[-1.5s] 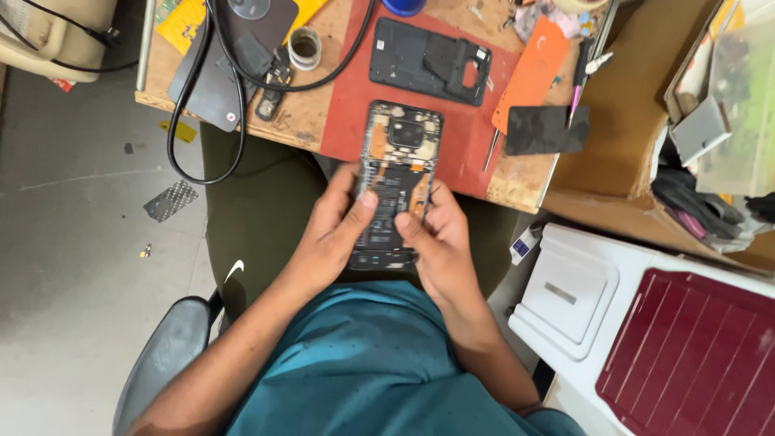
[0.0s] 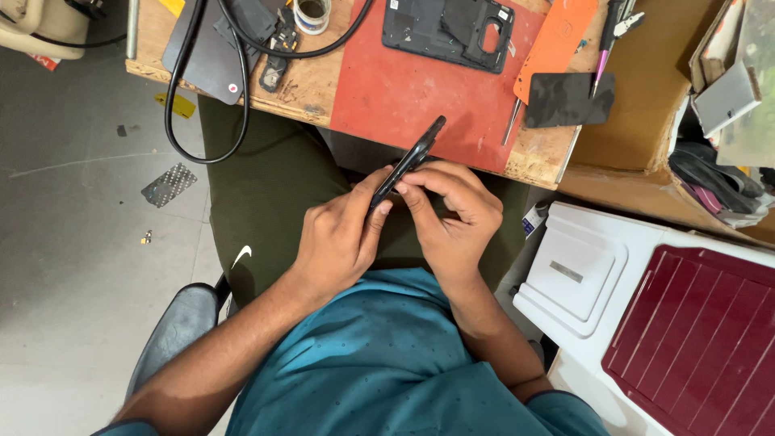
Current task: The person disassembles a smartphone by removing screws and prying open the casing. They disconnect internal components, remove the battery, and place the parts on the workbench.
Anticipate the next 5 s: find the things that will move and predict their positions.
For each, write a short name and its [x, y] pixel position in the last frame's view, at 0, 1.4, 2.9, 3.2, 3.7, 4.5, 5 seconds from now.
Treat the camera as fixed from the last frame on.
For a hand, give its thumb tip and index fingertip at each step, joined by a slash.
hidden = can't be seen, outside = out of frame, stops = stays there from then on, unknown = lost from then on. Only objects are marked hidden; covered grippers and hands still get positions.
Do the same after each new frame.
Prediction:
opened smartphone with exposed internals: [403, 165] [386, 172] [371, 160] [376, 162] [384, 162] [362, 159] [376, 164]
left hand: [390, 203]/[388, 170] [360, 178]/[380, 177] [378, 182]/[372, 157] [382, 187]/[371, 169] [380, 192]/[375, 158] [367, 182]/[365, 151] [377, 192]/[367, 167]
right hand: [400, 181]/[411, 172] [386, 166]/[393, 150] [399, 157]/[404, 142] [395, 160]/[399, 148] [402, 154]/[406, 152] [398, 163]/[411, 148] [401, 156]/[412, 152]

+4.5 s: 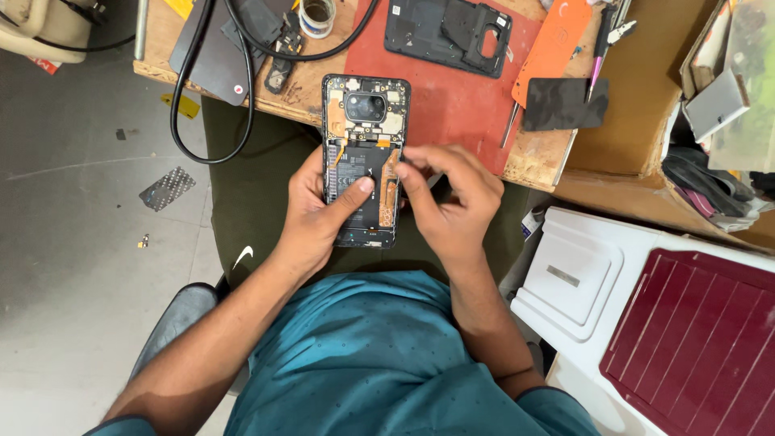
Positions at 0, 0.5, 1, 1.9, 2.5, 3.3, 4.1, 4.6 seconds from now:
opened smartphone with exposed internals: [364, 161] [379, 166] [372, 164] [321, 113] [324, 120] [409, 123] [425, 102] [429, 98]
left hand: [370, 184]/[368, 154] [380, 194]/[370, 169] [368, 184]/[373, 162] [379, 205]/[321, 100] [355, 175]/[316, 96] [379, 146]/[378, 121] [406, 126]/[389, 131] [453, 145]/[465, 109]
right hand: [400, 165]/[413, 150] [403, 158]/[414, 154] [402, 174]/[415, 169] [386, 284]/[403, 271] [424, 224]/[441, 220] [454, 153]/[458, 132] [489, 109]/[492, 111] [573, 60]/[591, 53]

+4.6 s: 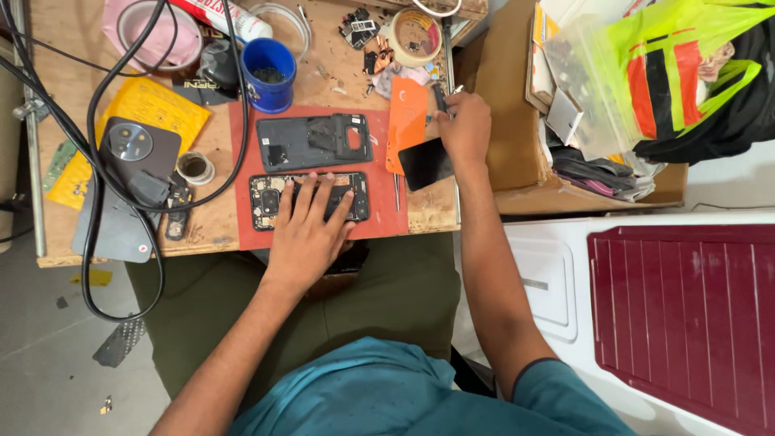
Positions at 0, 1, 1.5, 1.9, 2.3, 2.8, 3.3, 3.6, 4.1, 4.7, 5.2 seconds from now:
purple and black precision screwdriver: [441, 107] hidden hidden hidden [444, 85] [394, 161] [382, 167] stops

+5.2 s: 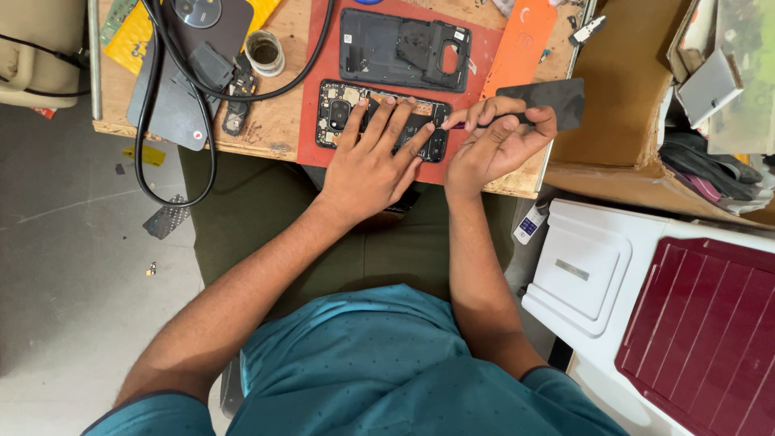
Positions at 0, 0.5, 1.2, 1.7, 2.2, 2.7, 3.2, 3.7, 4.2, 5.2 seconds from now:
purple and black precision screwdriver: [487, 121] [463, 119] [471, 128] [472, 128] [470, 131] [474, 126] [475, 126] [483, 131] [489, 133] [497, 127]
left hand: [418, 163]/[427, 125] [418, 162]/[428, 124] [418, 159]/[427, 124] [420, 158]/[429, 122] [418, 158]/[428, 123] [417, 159]/[425, 123] [417, 158]/[426, 122] [435, 137]/[430, 117] [437, 138]/[438, 130] [399, 95]/[401, 77]
right hand: [509, 121]/[525, 107] [457, 103]/[471, 103] [464, 134]/[466, 121] [461, 143]/[462, 123] [449, 145]/[455, 127] [462, 142]/[462, 124] [461, 137]/[461, 123] [467, 142]/[476, 130] [478, 136]/[475, 134] [493, 137]/[503, 125]

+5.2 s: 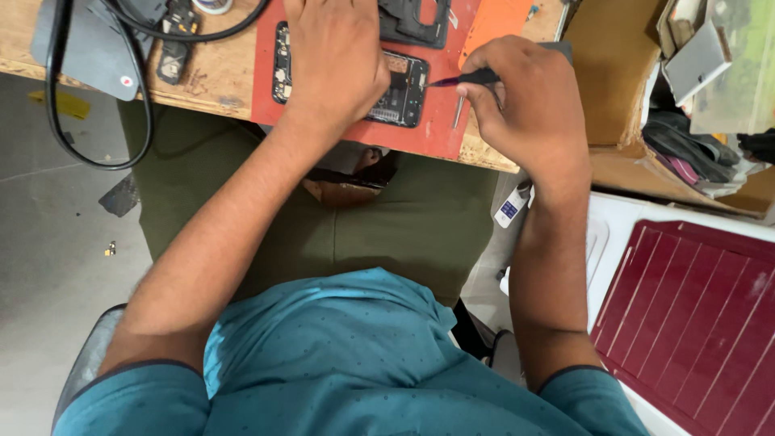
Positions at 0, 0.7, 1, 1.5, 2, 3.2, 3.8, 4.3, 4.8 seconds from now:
left hand: [366, 42]/[367, 19] [370, 39]/outside [429, 107]/[425, 72] [432, 117]/[425, 79] [428, 117]/[422, 78] [425, 132]/[425, 77] [419, 132]/[430, 53] [422, 126]/[426, 66] [429, 132]/[434, 74]
right hand: [467, 89]/[478, 74] [470, 84]/[481, 72] [451, 85]/[488, 72] [459, 87]/[463, 67] [457, 80]/[452, 77] [460, 81]/[452, 79] [448, 88]/[450, 87] [462, 77]/[466, 79] [461, 89]/[483, 81]

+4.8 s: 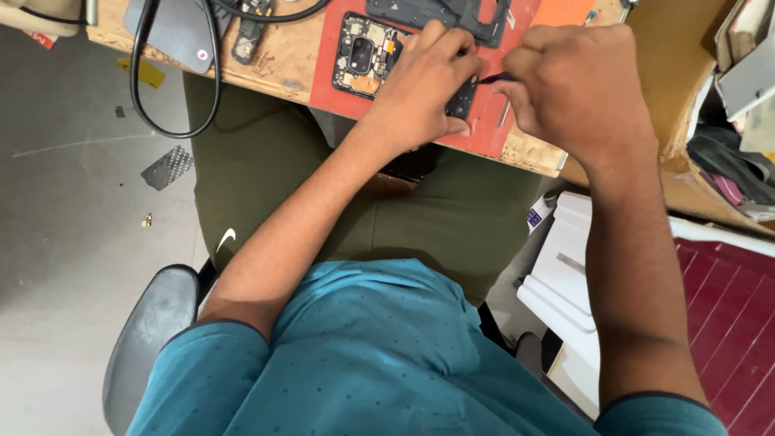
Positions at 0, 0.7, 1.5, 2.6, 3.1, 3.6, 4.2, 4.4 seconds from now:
purple and black precision screwdriver: [515, 75] [510, 80] [509, 82] [513, 85] [572, 89] [569, 105] [557, 113] [543, 106]
left hand: [464, 131]/[475, 74] [459, 134]/[480, 50] [468, 130]/[479, 47] [468, 110]/[470, 78] [467, 92]/[470, 83] [460, 91]/[470, 79] [482, 71]/[478, 64] [465, 24]/[455, 36]
right hand: [503, 89]/[526, 83] [495, 100]/[503, 80] [492, 101]/[506, 95] [515, 91]/[515, 86] [566, 98]/[579, 85] [559, 100]/[578, 104] [556, 109]/[568, 106] [542, 104]/[551, 101]

